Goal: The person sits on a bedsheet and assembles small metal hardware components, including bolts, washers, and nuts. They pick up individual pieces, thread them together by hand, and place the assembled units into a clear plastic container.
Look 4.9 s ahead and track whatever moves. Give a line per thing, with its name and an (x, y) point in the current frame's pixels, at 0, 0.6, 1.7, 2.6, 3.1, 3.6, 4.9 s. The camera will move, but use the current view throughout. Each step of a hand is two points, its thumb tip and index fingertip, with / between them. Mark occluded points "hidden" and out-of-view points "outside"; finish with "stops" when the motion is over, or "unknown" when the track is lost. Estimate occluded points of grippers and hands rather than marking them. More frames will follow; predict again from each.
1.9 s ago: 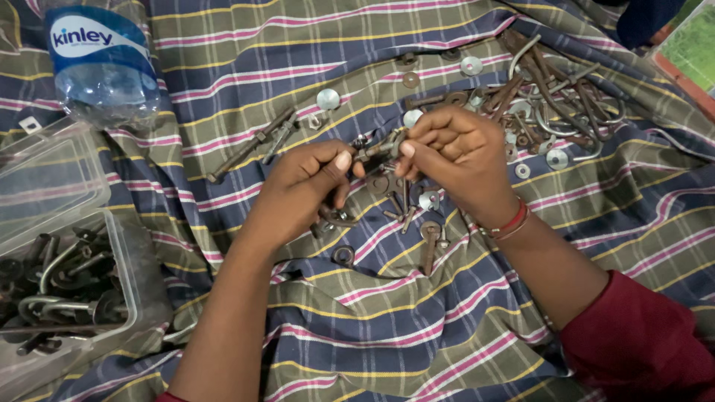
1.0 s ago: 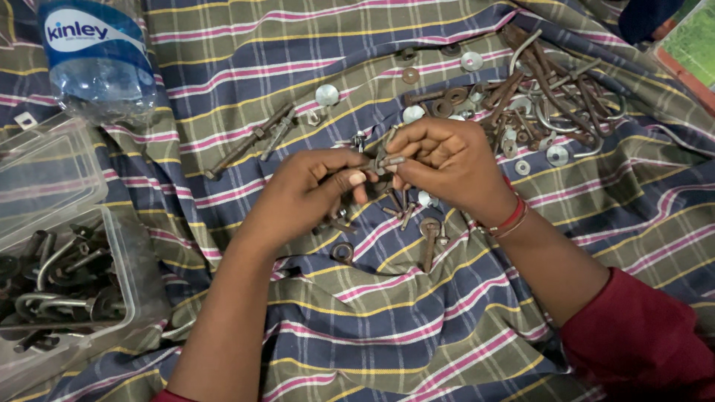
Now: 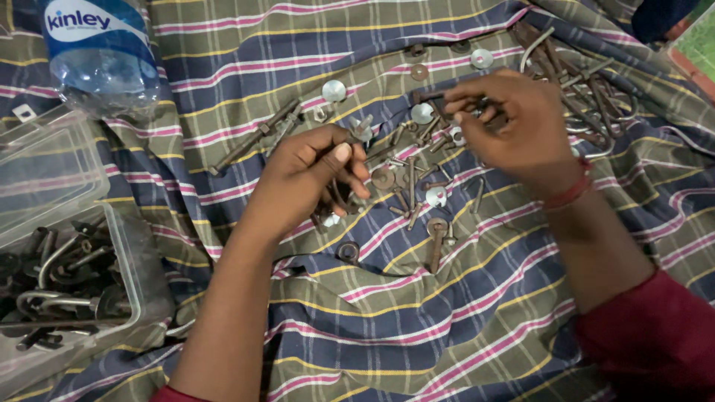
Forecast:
metal bolt: (356, 135) (373, 146) (385, 159) stops
silver washer: (361, 130) (375, 142) (382, 159) stops
small metal nut: hidden (441, 125) (407, 152) stops
left hand: (347, 147)/(361, 157) (355, 157)/(366, 162) (363, 169)/(377, 161) (363, 170)/(377, 164) stops
right hand: (464, 116)/(450, 94) (443, 137)/(440, 111) (411, 157)/(416, 139) (413, 156)/(417, 153) (411, 161)/(419, 159) (415, 157)/(415, 128) (398, 164)/(410, 149)

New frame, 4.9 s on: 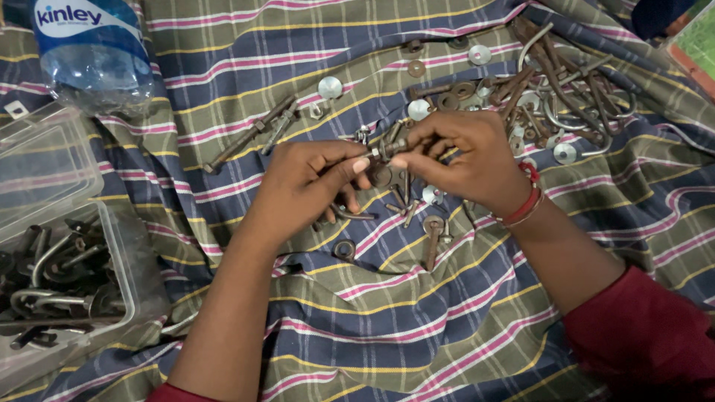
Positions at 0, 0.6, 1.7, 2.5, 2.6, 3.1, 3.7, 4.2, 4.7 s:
right hand: (394, 159)/(406, 144) (403, 146)/(398, 142) (400, 162)/(398, 140) (408, 141)/(405, 141) (395, 167)/(406, 143) (394, 162)/(401, 140) (400, 152)/(400, 140) (400, 160)/(396, 134) (397, 157)/(398, 144)

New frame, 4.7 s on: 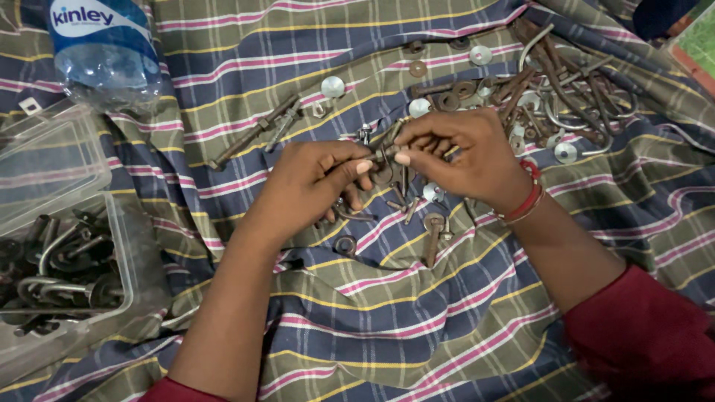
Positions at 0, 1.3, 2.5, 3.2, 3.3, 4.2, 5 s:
right hand: (402, 155)/(404, 142) (402, 167)/(414, 160) (400, 168)/(415, 168) (398, 165)/(414, 167) (399, 148)/(431, 160) (399, 167)/(418, 169) (396, 155)/(420, 163)

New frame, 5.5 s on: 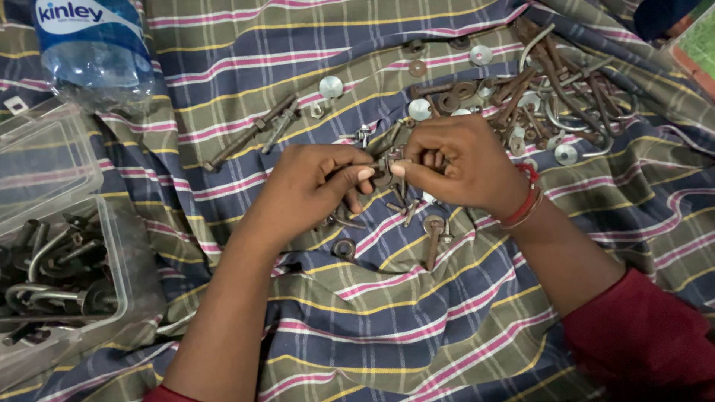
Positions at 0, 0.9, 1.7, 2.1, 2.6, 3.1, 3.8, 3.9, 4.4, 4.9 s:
right hand: (401, 170)/(420, 169) (399, 162)/(420, 168) (396, 173)/(396, 149) (400, 170)/(397, 150) (393, 160)/(401, 159) (395, 177)/(392, 158) stops

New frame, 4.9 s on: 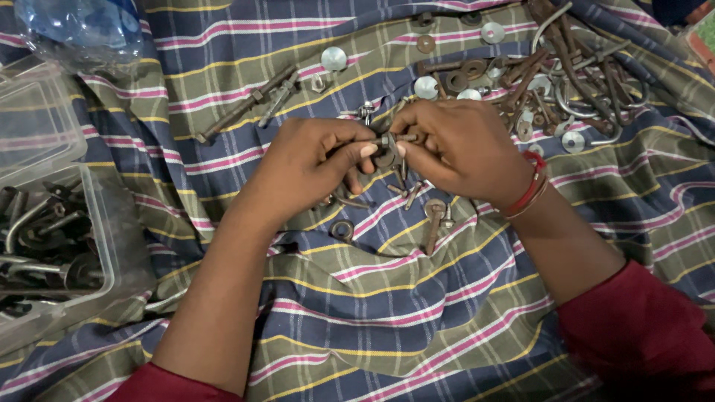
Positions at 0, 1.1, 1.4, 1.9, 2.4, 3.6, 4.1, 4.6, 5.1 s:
metal bolt: (391, 140) (390, 130) (389, 131) (392, 142) (389, 165) (400, 383) (395, 379) (306, 308) (43, 247)
silver washer: (388, 141) (389, 131) (388, 133) (390, 143) (385, 165) (394, 382) (395, 379) (306, 308) hidden
small metal nut: (394, 138) (394, 130) (393, 131) (396, 142) (390, 165) (402, 383) (403, 382) (314, 309) hidden
left hand: (371, 149)/(379, 150) (360, 147)/(367, 125) (361, 147)/(366, 127) (363, 148)/(370, 134) (356, 158)/(365, 147) (362, 389)/(365, 389) (356, 366)/(359, 351) (278, 310)/(281, 304) (17, 250)/(15, 252)
right hand: (397, 144)/(399, 126) (403, 137)/(396, 120) (398, 149)/(393, 120) (392, 161)/(383, 127) (388, 186)/(391, 152) outside/(393, 346) outside/(415, 365) (367, 364)/(357, 294) (359, 366)/(344, 311)

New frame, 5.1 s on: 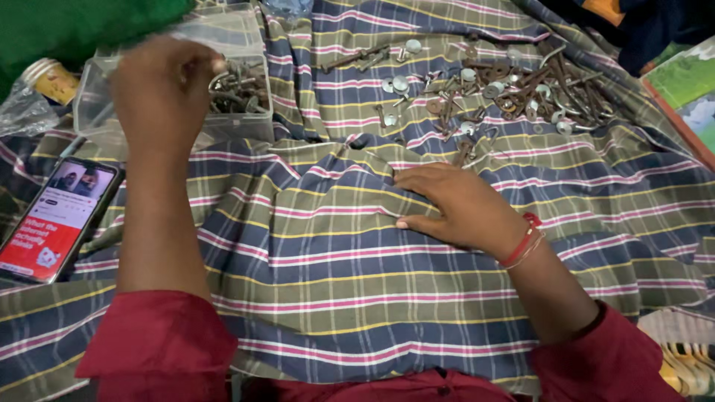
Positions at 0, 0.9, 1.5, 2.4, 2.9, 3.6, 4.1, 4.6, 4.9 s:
rusty brown washer: hidden hidden hidden hidden hidden hidden (491, 65) (489, 64) (508, 56)
left hand: (210, 65)/(210, 64) (220, 87)/(217, 77) (237, 94)/(221, 75) (260, 71)/(233, 2) (431, 95)/(432, 81) (442, 60)/(439, 59) (429, 51)/(430, 51) (422, 55)/(421, 56) (424, 58)/(421, 57)
right hand: (401, 226)/(397, 184) (402, 224)/(399, 185) (404, 222)/(401, 183) (403, 218)/(401, 185) (405, 218)/(402, 179) (521, 38)/(515, 45) (498, 74)/(503, 50) (500, 49)/(500, 50) (532, 37)/(506, 55)

